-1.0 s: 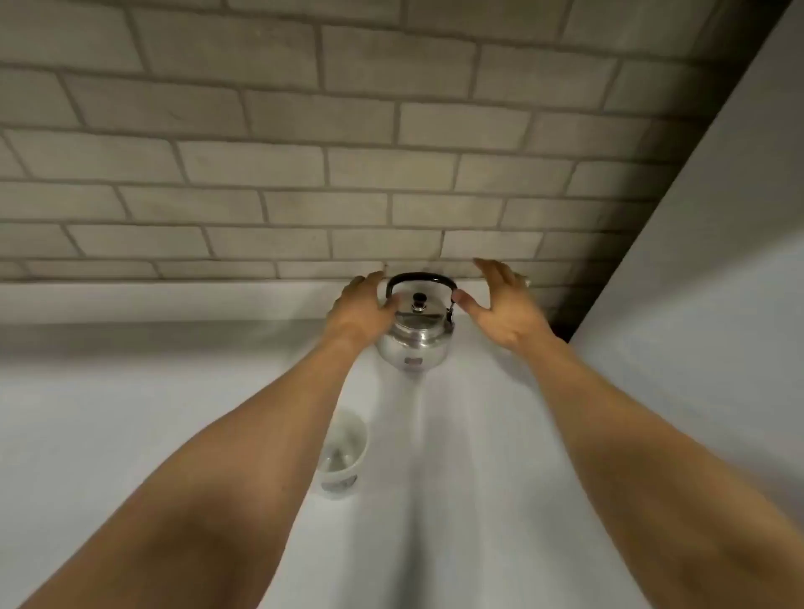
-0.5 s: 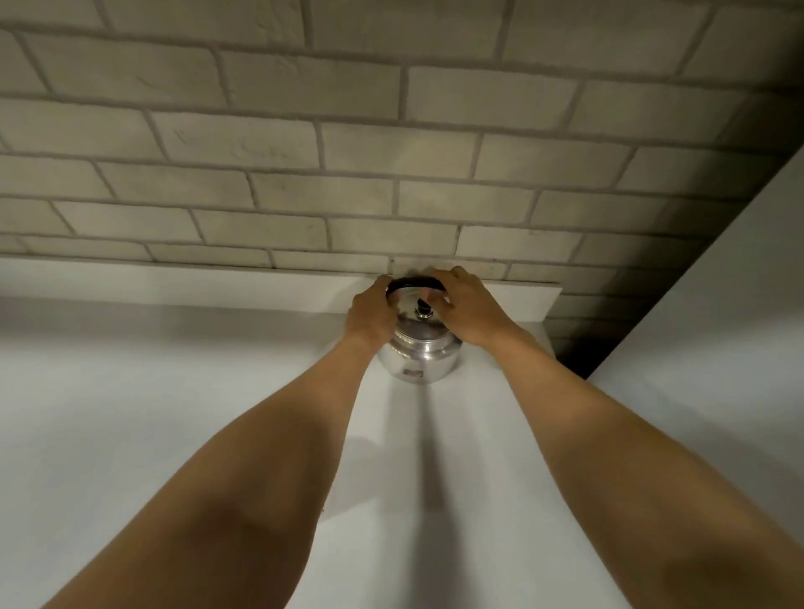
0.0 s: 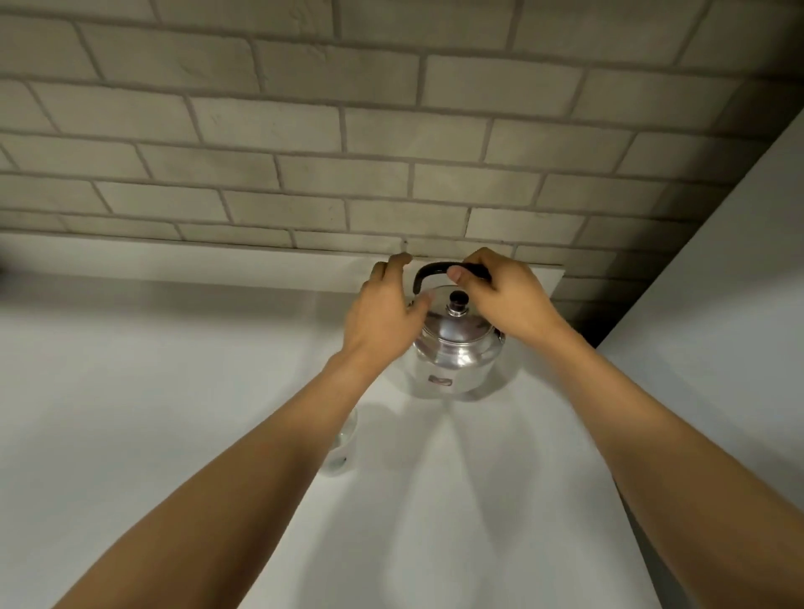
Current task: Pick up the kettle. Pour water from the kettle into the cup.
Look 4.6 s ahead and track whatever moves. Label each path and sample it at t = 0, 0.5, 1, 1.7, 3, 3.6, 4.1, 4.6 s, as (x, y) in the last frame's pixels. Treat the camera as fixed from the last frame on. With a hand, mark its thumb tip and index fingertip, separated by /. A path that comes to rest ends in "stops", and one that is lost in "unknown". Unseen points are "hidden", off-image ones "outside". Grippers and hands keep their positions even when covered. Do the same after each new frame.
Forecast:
silver kettle with black handle: (454, 339) (476, 414) (471, 442) (468, 418) (483, 406) (480, 404) stops
left hand: (428, 290)/(410, 259) (469, 433)/(456, 376) (465, 457)/(439, 397) (451, 436)/(415, 379) (460, 417)/(427, 369) (454, 412)/(427, 366) stops
right hand: (453, 267)/(460, 276) (457, 329)/(473, 335) (426, 361)/(448, 361) (350, 364)/(378, 343) (336, 349)/(340, 344) (330, 348)/(336, 343) (331, 343)/(338, 339) (325, 349)/(333, 343)

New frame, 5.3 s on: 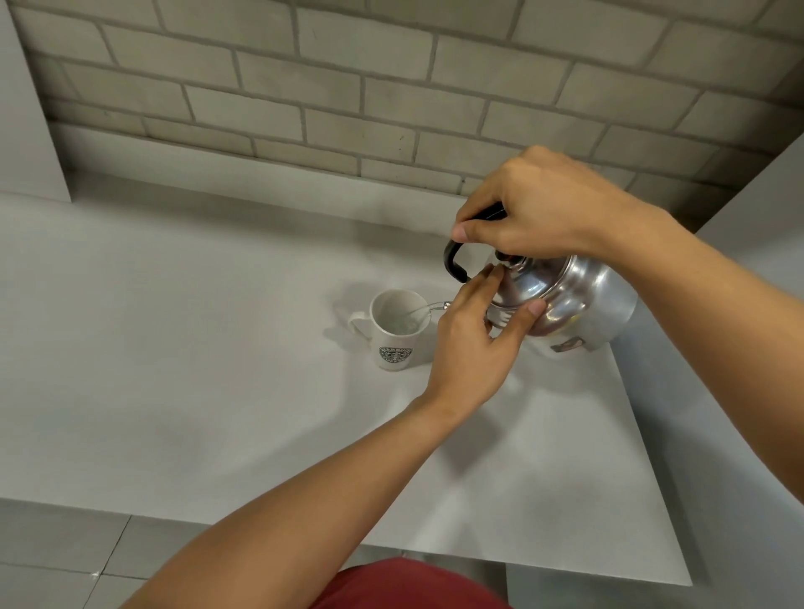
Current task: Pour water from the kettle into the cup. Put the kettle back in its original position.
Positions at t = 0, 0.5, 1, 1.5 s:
silver kettle with black handle: (557, 291) (533, 324) (549, 317) (520, 258)
left hand: (534, 298)/(504, 264) (525, 328)/(506, 298) (514, 260)/(513, 238) (489, 204)/(487, 201)
right hand: (450, 224)/(449, 226) (520, 233)/(516, 229) (567, 242)/(559, 236) (577, 220)/(565, 207)

